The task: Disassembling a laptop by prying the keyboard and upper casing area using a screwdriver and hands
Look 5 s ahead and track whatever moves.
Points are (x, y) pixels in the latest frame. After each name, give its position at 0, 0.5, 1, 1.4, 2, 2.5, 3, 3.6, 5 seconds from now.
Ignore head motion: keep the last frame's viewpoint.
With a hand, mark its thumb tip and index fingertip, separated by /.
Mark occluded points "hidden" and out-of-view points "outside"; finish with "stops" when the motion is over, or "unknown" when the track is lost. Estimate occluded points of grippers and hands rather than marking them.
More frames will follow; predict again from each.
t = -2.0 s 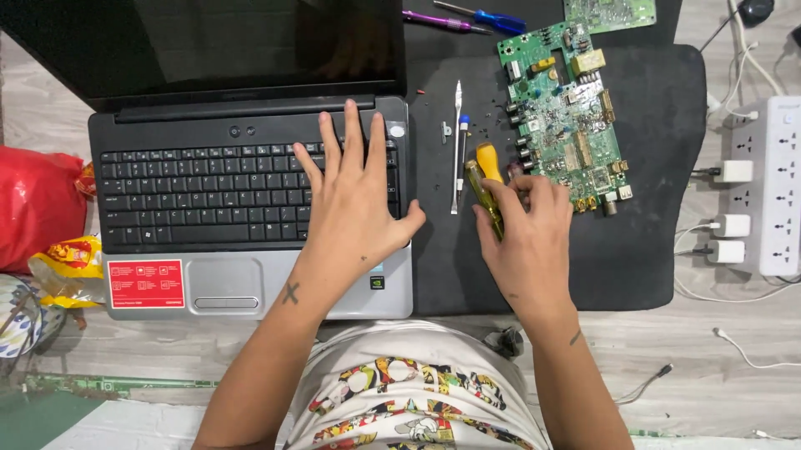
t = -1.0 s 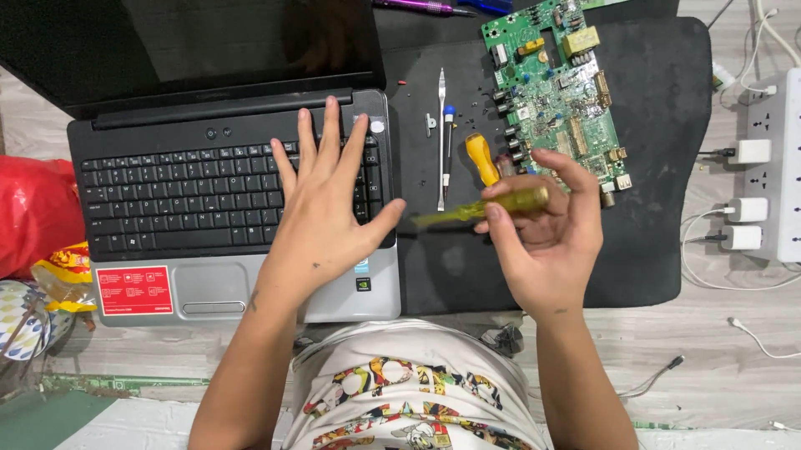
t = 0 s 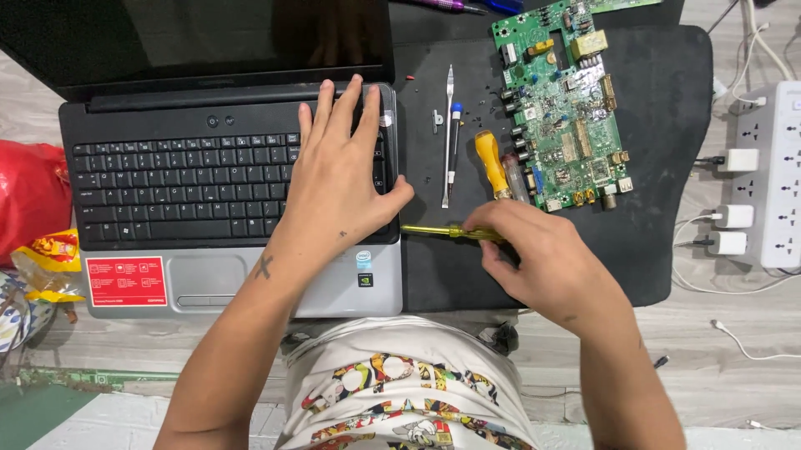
translucent yellow-green tester screwdriver: (466, 233) (441, 224) (426, 265) (429, 269) (410, 273) (410, 279) (403, 272) (388, 270) (390, 292)
left hand: (398, 178)/(374, 89) (399, 178)/(373, 92) (399, 180)/(372, 94) (400, 180)/(371, 93) (401, 180)/(370, 93) (402, 178)/(371, 93) (402, 177)/(371, 93) (403, 177)/(371, 91) (288, 155)/(246, 102)
right hand: (487, 243)/(468, 230) (481, 228)/(434, 214) (439, 293)/(427, 256) (455, 298)/(430, 260) (416, 308)/(414, 271) (423, 322)/(414, 275) (429, 326)/(412, 268) (422, 332)/(392, 271) (417, 327)/(396, 276)

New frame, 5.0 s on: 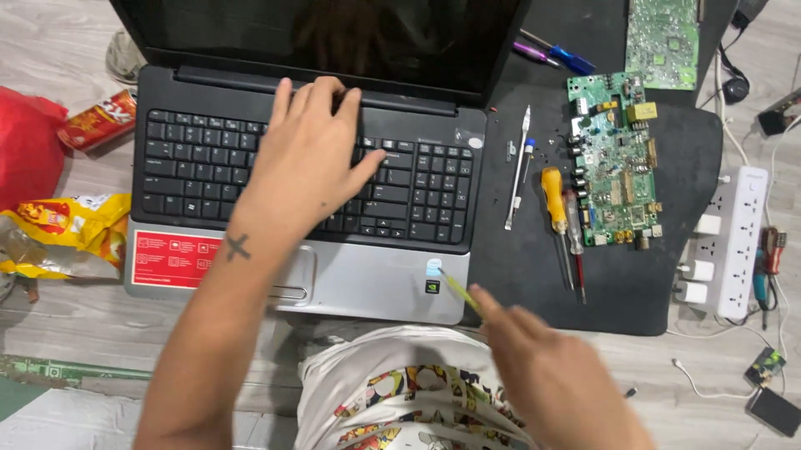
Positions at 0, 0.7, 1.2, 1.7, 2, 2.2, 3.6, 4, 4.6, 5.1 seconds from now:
translucent yellow-green tester screwdriver: (467, 297) (406, 74) (407, 82) (406, 74) (405, 73) (406, 73) (402, 81) (405, 90) (388, 83) (360, 84)
left hand: (384, 156)/(356, 99) (341, 133)/(338, 112) (342, 134)/(342, 109) (340, 134)/(343, 108) (341, 135)/(340, 107) (341, 137)/(341, 105) (331, 119)/(341, 104) (332, 111)/(343, 107) (290, 109)/(304, 95) (284, 93)/(306, 101)
right hand: (493, 333)/(475, 283) (444, 64)/(398, 57) (450, 67)/(404, 67) (434, 62)/(396, 65) (420, 73)/(395, 68) (411, 75)/(397, 65) (410, 73)/(398, 76) (420, 87)/(405, 88) (398, 79)/(387, 81) (374, 77)/(360, 80)

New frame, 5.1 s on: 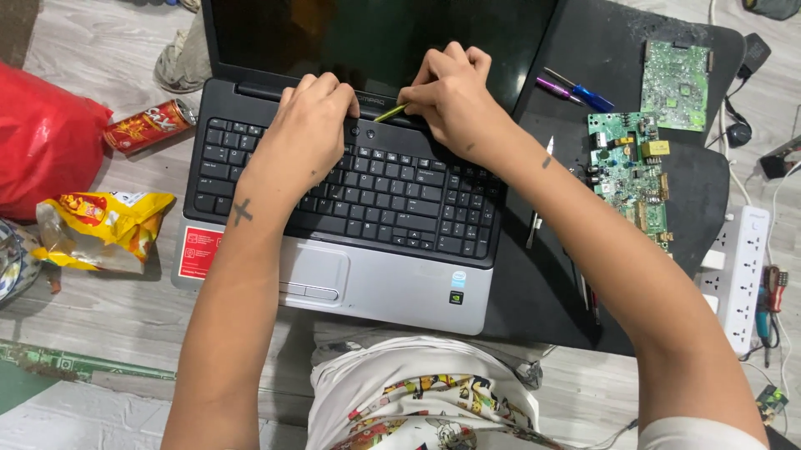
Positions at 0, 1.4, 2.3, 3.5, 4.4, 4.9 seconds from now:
translucent yellow-green tester screwdriver: (399, 109) (378, 108) (367, 107) (291, 97) (322, 88) (333, 63)
left hand: (332, 113)/(350, 120) (295, 112)/(324, 109) (250, 106)/(286, 102) (200, 106)/(237, 90) (242, 85)/(242, 92) (259, 70)/(246, 91)
right hand: (413, 104)/(399, 105) (385, 99)/(388, 99) (377, 100)/(373, 106) (309, 81)/(294, 79) (348, 72)/(317, 81) (332, 86)/(318, 99)

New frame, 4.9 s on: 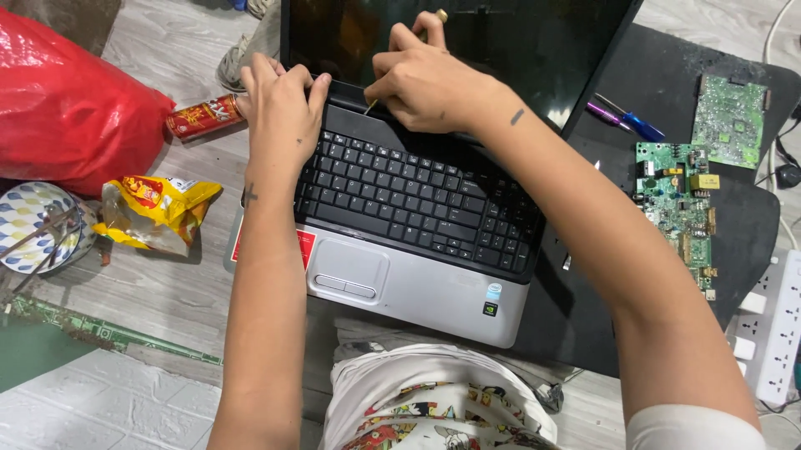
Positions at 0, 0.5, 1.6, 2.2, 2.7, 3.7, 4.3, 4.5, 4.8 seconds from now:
translucent yellow-green tester screwdriver: (394, 72) (400, 71) (563, 88) (580, 143) (623, 180) (559, 293) (548, 309) stops
left hand: (325, 74)/(310, 92) (326, 72)/(310, 92) (313, 79)/(307, 69) (303, 104)/(274, 93) (500, 227)/(483, 159) (549, 252)/(570, 183) (559, 248)/(588, 178) stops
right hand: (391, 93)/(376, 105) (373, 88)/(382, 98) (532, 107)/(563, 114) (539, 171)/(562, 155) (605, 179)/(598, 158) (545, 298)/(550, 255) (520, 329)/(545, 254) (514, 331)/(538, 257) (513, 331)/(536, 257)

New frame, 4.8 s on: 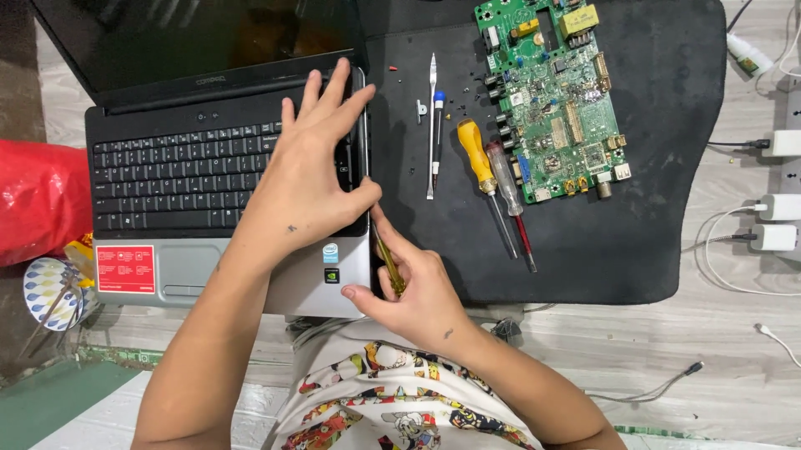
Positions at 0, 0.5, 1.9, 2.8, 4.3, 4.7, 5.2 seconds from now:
translucent yellow-green tester screwdriver: (387, 256) (389, 261) (389, 264) (405, 262) (383, 223) (387, 231) (390, 233)
left hand: (361, 187)/(372, 85) (375, 115)/(352, 78) (368, 94)/(349, 92) (368, 101)/(352, 85) (356, 36)/(340, 83) (364, 32)/(347, 82) (355, 26)/(341, 78)
right hand: (347, 292)/(370, 200) (351, 294)/(376, 205) (352, 293)/(376, 206) (384, 264)/(378, 209) (345, 267)/(379, 167) (350, 264)/(381, 169) (353, 262)/(382, 169)

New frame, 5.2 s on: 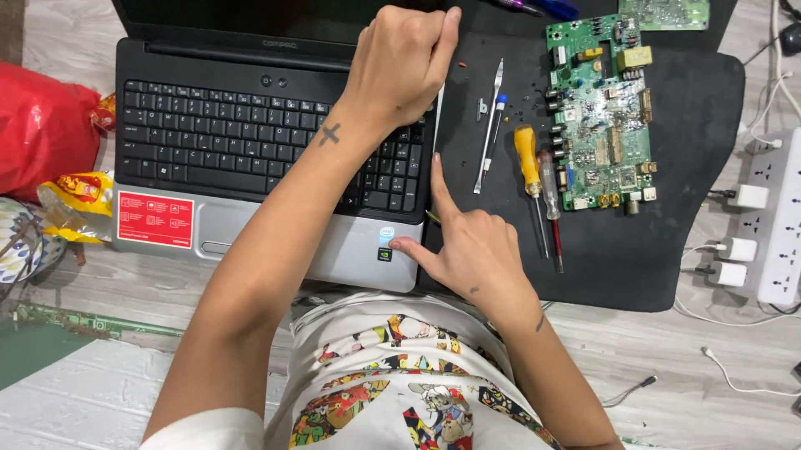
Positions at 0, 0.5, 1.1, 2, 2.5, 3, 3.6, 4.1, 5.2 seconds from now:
translucent yellow-green tester screwdriver: (434, 219) (437, 219) (416, 214) (384, 208) (292, 178) (243, 150) (249, 152) (253, 155) (232, 219)
left hand: (451, 16)/(419, 62) (423, 36)/(411, 50) (347, 108)/(340, 78) (195, 1)/outside (124, 6)/(118, 27) outside/(119, 24) outside/(106, 19) (108, 5)/(116, 6) (129, 4)/(133, 21)
right hand: (394, 242)/(435, 156) (394, 244)/(436, 155) (439, 230)/(415, 167) (354, 184)/(329, 142) (235, 169)/(211, 129) (184, 146)/(156, 109) (193, 147)/(150, 115) (198, 154)/(157, 122) (189, 226)/(161, 208)

